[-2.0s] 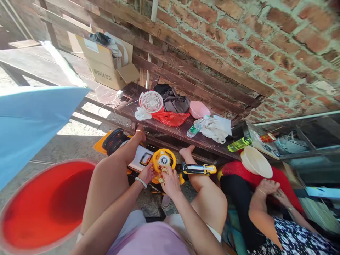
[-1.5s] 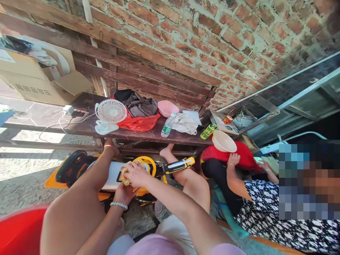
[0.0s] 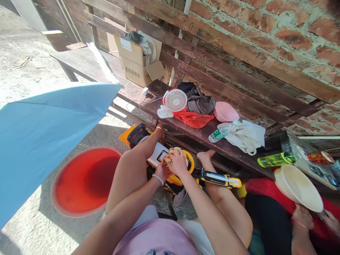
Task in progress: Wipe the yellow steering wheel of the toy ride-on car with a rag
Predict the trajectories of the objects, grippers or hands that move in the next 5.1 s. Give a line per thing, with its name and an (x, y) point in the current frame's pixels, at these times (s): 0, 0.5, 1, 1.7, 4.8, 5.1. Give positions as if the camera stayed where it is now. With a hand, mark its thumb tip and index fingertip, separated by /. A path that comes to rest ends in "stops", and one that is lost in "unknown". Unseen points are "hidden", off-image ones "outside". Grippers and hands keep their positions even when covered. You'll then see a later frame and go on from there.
yellow patterned rag: (170, 157) (185, 174) (179, 156) (170, 177) (184, 159) (188, 152)
left hand: (165, 159)/(171, 160) (171, 164)/(172, 163) (175, 166)/(173, 164) (173, 162)/(175, 161) unknown
right hand: (168, 163)/(169, 157) (185, 180)/(183, 177) (181, 161)/(176, 152) (169, 183)/(168, 169) (187, 165)/(183, 159) (187, 156)/(188, 149)

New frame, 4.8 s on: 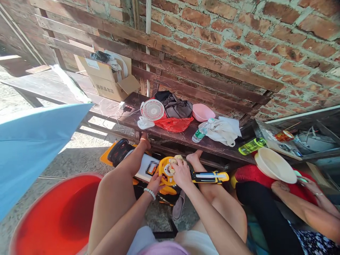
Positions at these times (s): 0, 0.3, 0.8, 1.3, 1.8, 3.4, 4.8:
yellow patterned rag: (172, 166) (175, 158) (179, 177) (174, 184) (180, 171) (171, 158) (165, 190)
right hand: (176, 171)/(171, 166) (176, 162)/(175, 155) (176, 181)/(179, 172) (173, 189)/(174, 179) (180, 177)/(178, 166) (171, 162)/(169, 156) (163, 186)/(169, 178)

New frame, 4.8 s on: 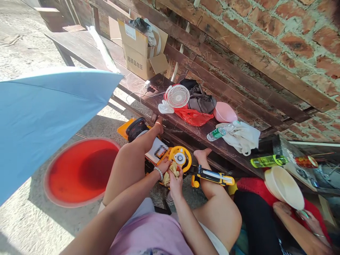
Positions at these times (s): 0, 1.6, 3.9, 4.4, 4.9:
yellow patterned rag: (171, 174) (178, 161) (172, 156) (180, 158) (184, 161)
left hand: (174, 160)/(172, 160) (170, 157)/(173, 159) (166, 154)/(169, 157) (171, 159)/(169, 158) (172, 158)/(170, 158)
right hand: (170, 169)/(176, 164) (177, 180)/(170, 169) (171, 163)/(167, 156) (183, 162)/(182, 152) (180, 169)/(185, 159)

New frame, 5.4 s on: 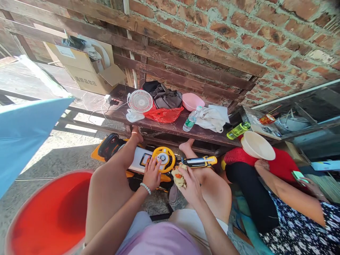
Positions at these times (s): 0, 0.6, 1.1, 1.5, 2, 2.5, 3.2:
yellow patterned rag: (180, 176) (194, 162) (184, 169) (207, 166) (190, 169) (192, 170) (195, 172)
right hand: (182, 182)/(178, 169) (197, 167)/(191, 158) (189, 174)/(183, 160) (206, 173)/(209, 163) (190, 184)/(186, 177) unknown

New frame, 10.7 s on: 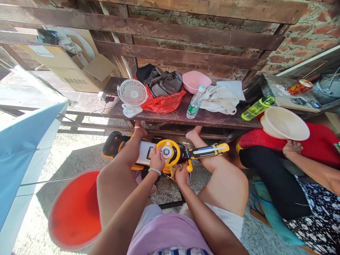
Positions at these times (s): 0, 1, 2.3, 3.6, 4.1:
yellow patterned rag: (176, 170) (179, 168) (174, 171) (166, 177) (166, 184)
left hand: (161, 154)/(162, 147) (161, 154)/(161, 147) (161, 154)/(161, 147) (162, 153)/(162, 147) (168, 171)/(168, 172)
right hand: (177, 166)/(180, 161) (166, 170)/(162, 164) (174, 173)/(167, 165) (170, 174)/(166, 166) (167, 172)/(165, 167)

